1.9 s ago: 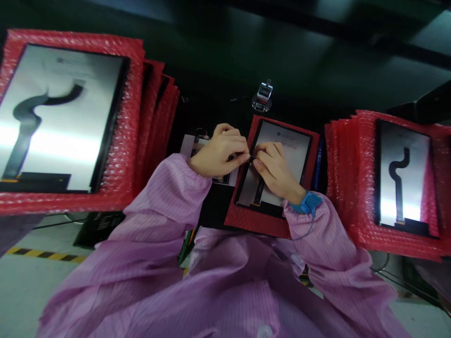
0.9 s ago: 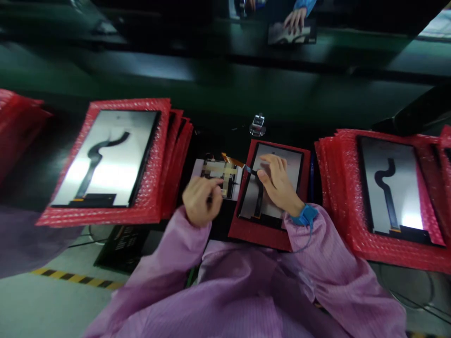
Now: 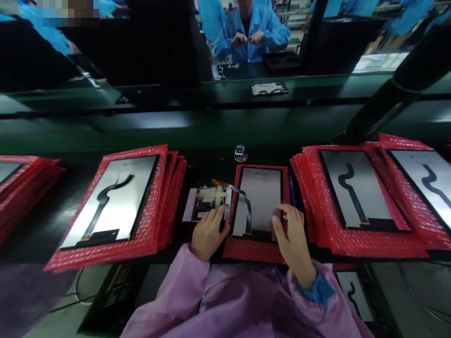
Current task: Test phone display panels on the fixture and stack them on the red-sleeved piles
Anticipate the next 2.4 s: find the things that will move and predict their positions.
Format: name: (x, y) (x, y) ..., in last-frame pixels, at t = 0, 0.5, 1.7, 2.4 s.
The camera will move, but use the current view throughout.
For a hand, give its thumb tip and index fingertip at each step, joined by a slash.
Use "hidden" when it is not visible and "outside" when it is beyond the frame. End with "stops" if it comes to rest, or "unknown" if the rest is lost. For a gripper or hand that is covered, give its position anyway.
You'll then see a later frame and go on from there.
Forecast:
display panel with black flex cable: (258, 203) (257, 204) (208, 187) (242, 187)
left hand: (224, 217)/(226, 206) (236, 225)/(241, 215) (188, 181)/(192, 180) (214, 189)/(222, 185)
right hand: (276, 217)/(276, 208) (278, 226)/(281, 212) (231, 215)/(241, 190) (227, 210)/(234, 159)

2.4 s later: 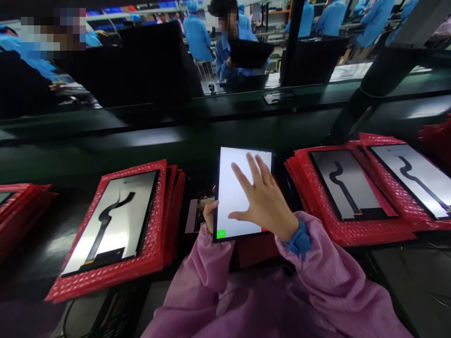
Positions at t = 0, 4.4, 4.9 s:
left hand: (217, 197)/(224, 193) (213, 191)/(230, 188) (205, 187)/(227, 184)
right hand: (231, 216)/(234, 167) (250, 160)/(238, 154) (270, 164)/(273, 167)

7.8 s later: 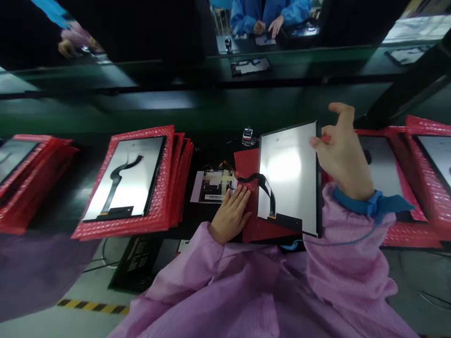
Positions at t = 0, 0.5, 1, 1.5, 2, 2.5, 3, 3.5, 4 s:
display panel with black flex cable: (289, 178) (268, 182) (266, 183) (266, 183) (266, 183) (266, 183) (266, 181) (269, 179) (259, 187)
red bubble-wrap sleeve: (266, 195) (266, 195) (266, 195) (266, 195) (266, 195) (266, 195) (266, 187) (274, 182) (260, 192)
orange test ribbon cable: (227, 166) (227, 166) (237, 163) (237, 171) (240, 171) (231, 161) (223, 152) stops
left hand: (248, 210)/(251, 190) (239, 194)/(246, 181) (235, 160)/(240, 159) (236, 169)/(237, 174) (238, 170)/(240, 176) (236, 165)/(235, 172) (257, 216)/(255, 195) (253, 215)/(241, 191) (238, 204)/(230, 190)
right hand: (312, 139)/(322, 108) (286, 155)/(288, 140) (242, 169)/(244, 174) (245, 174)/(244, 179) (243, 175)/(245, 179) (243, 168)/(246, 178) (286, 145)/(285, 143) (286, 134)/(295, 136) (287, 136)/(292, 140)

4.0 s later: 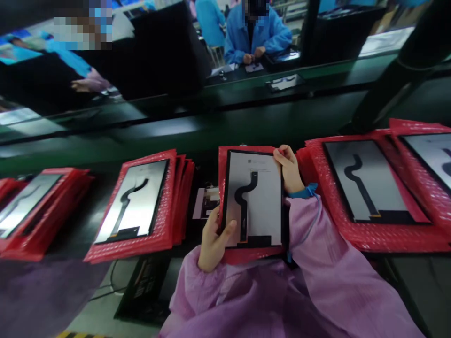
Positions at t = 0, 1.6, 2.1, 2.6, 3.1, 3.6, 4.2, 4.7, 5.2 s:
display panel with black flex cable: (254, 199) (133, 202) stops
red bubble-wrap sleeve: (252, 204) (131, 208) stops
display panel with black flex cable: (366, 180) (366, 180) (350, 185) (272, 192) (269, 196) (265, 197) (261, 191) stops
red bubble-wrap sleeve: (367, 191) (367, 191) (345, 190) (269, 197) (267, 202) (265, 203) stops
orange test ribbon cable: (221, 168) (221, 168) (221, 168) (221, 168) (221, 168) (219, 173) (214, 162) (228, 174) (238, 182)
left hand: (235, 217)/(227, 205) (341, 208)/(326, 214) (339, 206)/(322, 193) (256, 220)/(248, 211) (233, 202)/(233, 201) (221, 177)/(218, 163) (214, 165)/(222, 170) (226, 172)/(230, 178) (235, 180)/(236, 186)

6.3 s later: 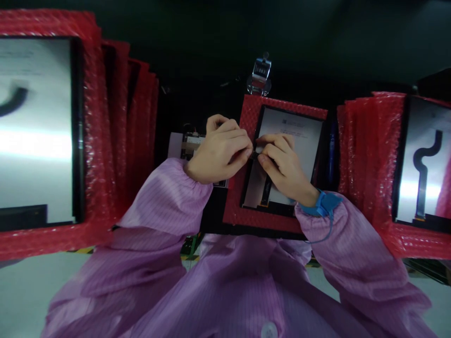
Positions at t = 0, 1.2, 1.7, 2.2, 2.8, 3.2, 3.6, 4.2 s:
display panel with black flex cable: (283, 161) (282, 165) (282, 165) (282, 165) (289, 169) (258, 162) (238, 168) (238, 161)
left hand: (252, 149)/(247, 156) (214, 177)/(213, 165) (218, 183)/(223, 166) (235, 198)/(246, 183) (252, 207)/(254, 188) (232, 167)/(244, 147) (250, 154)/(245, 85) (245, 157)/(241, 51)
right hand: (259, 155)/(260, 164) (285, 143)/(273, 136) (299, 140)/(287, 134) (307, 186)/(309, 171) (331, 204)/(331, 178) unknown

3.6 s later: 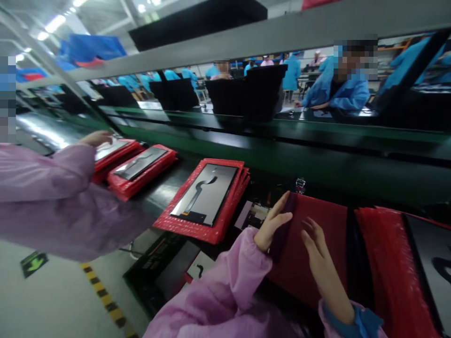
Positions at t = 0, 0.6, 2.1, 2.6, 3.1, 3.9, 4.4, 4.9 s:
display panel with black flex cable: (282, 228) (283, 223) hidden hidden hidden (286, 213) (282, 222) (283, 223)
right hand: (300, 232)/(301, 220) (300, 210)/(299, 203) (298, 213)/(295, 211) (298, 213)/(294, 211) (300, 213)/(297, 211) (299, 212)/(300, 209) (305, 219)/(301, 218) (305, 223)/(300, 220)

